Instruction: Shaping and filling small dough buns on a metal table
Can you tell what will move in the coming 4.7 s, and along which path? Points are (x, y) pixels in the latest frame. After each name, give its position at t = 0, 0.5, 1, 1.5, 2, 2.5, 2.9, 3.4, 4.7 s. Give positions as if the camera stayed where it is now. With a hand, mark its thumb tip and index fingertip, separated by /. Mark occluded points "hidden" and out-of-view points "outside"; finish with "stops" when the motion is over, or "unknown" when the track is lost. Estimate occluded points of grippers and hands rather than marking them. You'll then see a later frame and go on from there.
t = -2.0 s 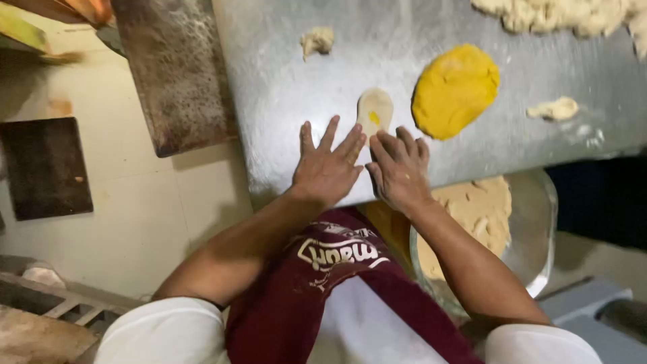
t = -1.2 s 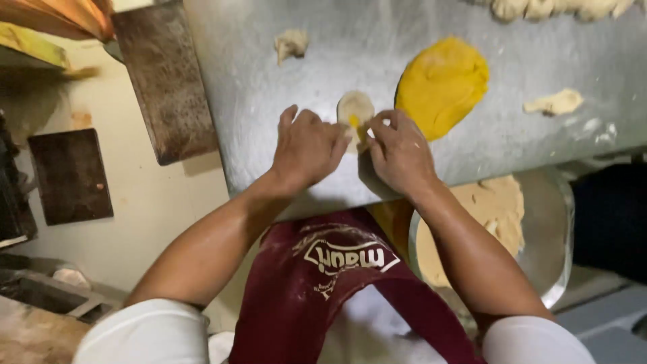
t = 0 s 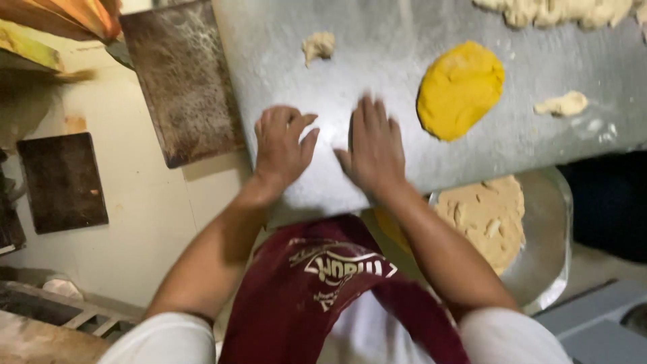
pale dough piece with yellow spot: (391, 145) (402, 156) (413, 167) hidden hidden hidden hidden hidden hidden
pale dough piece: (318, 45) (318, 45) (341, 87) (365, 130) (448, 133) (361, 124) (347, 138) (413, 111) (379, 129)
small yellow filling piece: hidden hidden hidden hidden hidden (509, 88) (506, 113) (435, 100) hidden
left hand: (319, 132)/(316, 119) (320, 124)/(310, 109) (410, 107)/(405, 74) (313, 128)/(314, 90) (400, 121)/(393, 108) (389, 115)/(377, 109) (357, 131)/(351, 115) (436, 89)/(427, 87) (381, 128)/(383, 122)
right hand: (336, 150)/(358, 113) (339, 121)/(347, 74) (404, 176)/(415, 160) (376, 91)/(405, 50) (526, 43)/(494, 24) (493, 101)/(506, 81) (507, 112)/(521, 99) (455, 100)/(451, 70) (395, 128)/(389, 120)

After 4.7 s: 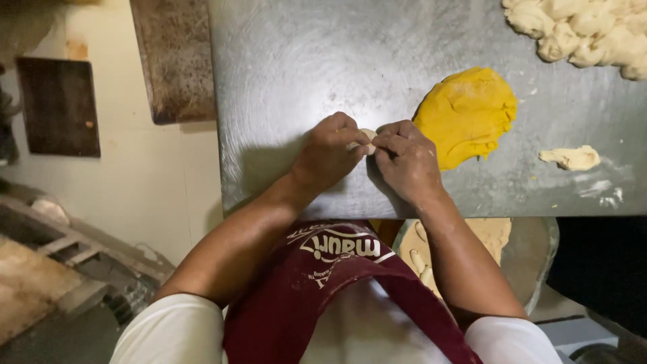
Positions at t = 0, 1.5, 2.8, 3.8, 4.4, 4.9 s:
pale dough piece: (367, 141) (352, 137) (353, 160) hidden hidden hidden
pale dough piece: (571, 158) (571, 158) (571, 158) (571, 158) (571, 158) (355, 170)
left hand: (363, 146)/(365, 141) (336, 196)/(343, 166) (333, 194)/(342, 165) (300, 132)/(304, 109) (313, 116)/(310, 93) (303, 117)/(299, 100)
right hand: (377, 149)/(372, 140) (342, 180)/(346, 161) (353, 177)/(347, 165) (302, 141)/(327, 101) (560, 169)/(605, 160) (364, 170)/(371, 153)

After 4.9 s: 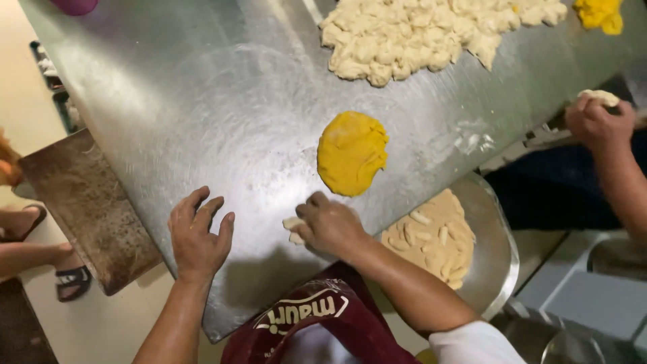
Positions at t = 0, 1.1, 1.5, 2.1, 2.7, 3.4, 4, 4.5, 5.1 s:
pale dough piece: (295, 230) (281, 228) (321, 194) (305, 189) (296, 201) (281, 200) (288, 200) (287, 195) (294, 227)
small yellow filling piece: hidden (387, 151) (322, 190) hidden hidden hidden hidden hidden hidden
left hand: (229, 215)/(220, 204) (284, 225)/(279, 217) (321, 187)/(321, 178) (311, 214)/(284, 169) (288, 211)/(280, 193) (302, 259)/(294, 219) (279, 263)/(282, 237) (281, 222)/(284, 206) (284, 268)/(279, 237)
right hand: (299, 226)/(298, 211) (392, 154)/(389, 142) (331, 194)/(318, 177) (314, 209)/(305, 188) (304, 209)/(295, 173) (253, 162)/(245, 144) (295, 251)/(289, 233) (289, 217)/(287, 205) (292, 246)/(287, 236)

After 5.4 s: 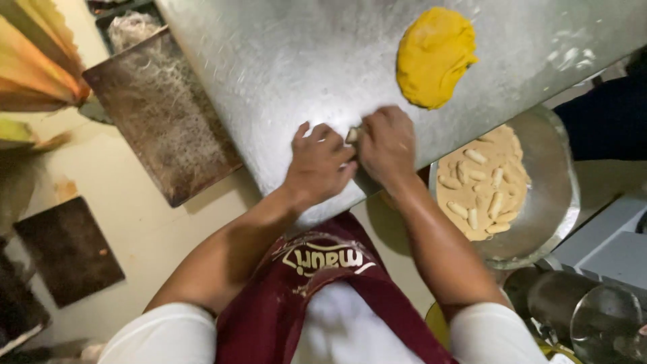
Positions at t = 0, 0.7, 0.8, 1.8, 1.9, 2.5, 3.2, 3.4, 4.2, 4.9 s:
pale dough piece: (354, 134) (375, 151) (408, 156) hidden hidden hidden hidden hidden hidden hidden
pale dough piece: hidden hidden hidden hidden hidden (360, 149) (357, 123) (390, 94) (400, 82) (370, 110)
small yellow filling piece: hidden hidden hidden hidden hidden hidden (483, 47) (501, 53) (394, 81) (370, 114)
left hand: (354, 167)/(352, 148) (311, 104)/(310, 96) (321, 97)/(320, 88) (334, 75)/(333, 63) (330, 69)/(330, 57) (337, 146)/(326, 141) (363, 126)/(349, 117) (395, 95)/(381, 88) (418, 108)/(378, 64) (384, 130)/(375, 100)
right hand: (360, 128)/(362, 115) (374, 162)/(371, 137) (409, 161)/(405, 139) unknown

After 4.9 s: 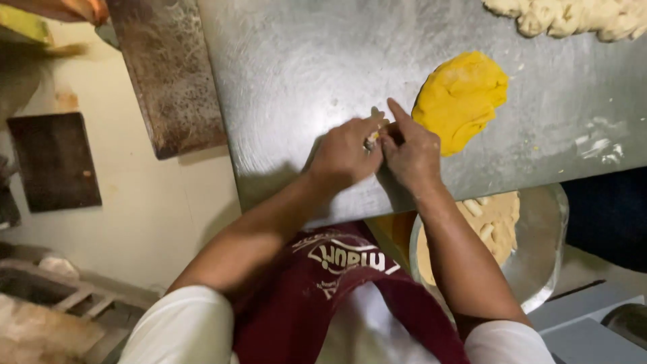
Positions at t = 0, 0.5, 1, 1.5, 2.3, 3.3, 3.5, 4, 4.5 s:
pale dough piece: (375, 131) (362, 137) (377, 134) (384, 141) (370, 149) (516, 202) hidden hidden hidden
teardrop-shaped pale dough piece: hidden hidden hidden hidden hidden hidden hidden (610, 32) (541, 104)
left hand: (382, 156)/(384, 123) (381, 196)/(380, 153) (359, 186)/(367, 156) (380, 136)/(380, 107) (355, 183)/(355, 162) (335, 74)/(334, 53) (411, 19)/outside outside (571, 8)/outside
right hand: (388, 142)/(390, 105) (355, 78)/(353, 56) (367, 188)/(374, 164) (387, 142)/(392, 124) (371, 163)/(375, 156) (510, 204)/(518, 184) (579, 123)/(587, 109) (617, 41)/(626, 31) (635, 55)/(638, 35)

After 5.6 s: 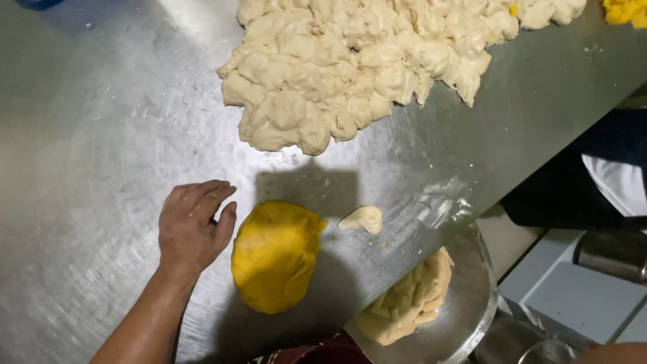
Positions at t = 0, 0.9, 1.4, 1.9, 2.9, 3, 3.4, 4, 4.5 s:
elongated pale dough piece: hidden (315, 138) (321, 148) (271, 181) (158, 254) (167, 263) (152, 261) (129, 258) (123, 263)
pale dough piece: hidden hidden hidden hidden (314, 144) (311, 146) (371, 327) (345, 279) (329, 249)
left hand: (233, 201)/(234, 190) (231, 202)/(235, 192) (227, 200)/(227, 192) (231, 213)/(220, 187) (178, 273)/(159, 244) (175, 266)/(172, 253) (188, 237)/(174, 215) (240, 179)/(232, 153) (106, 296)/(90, 272)

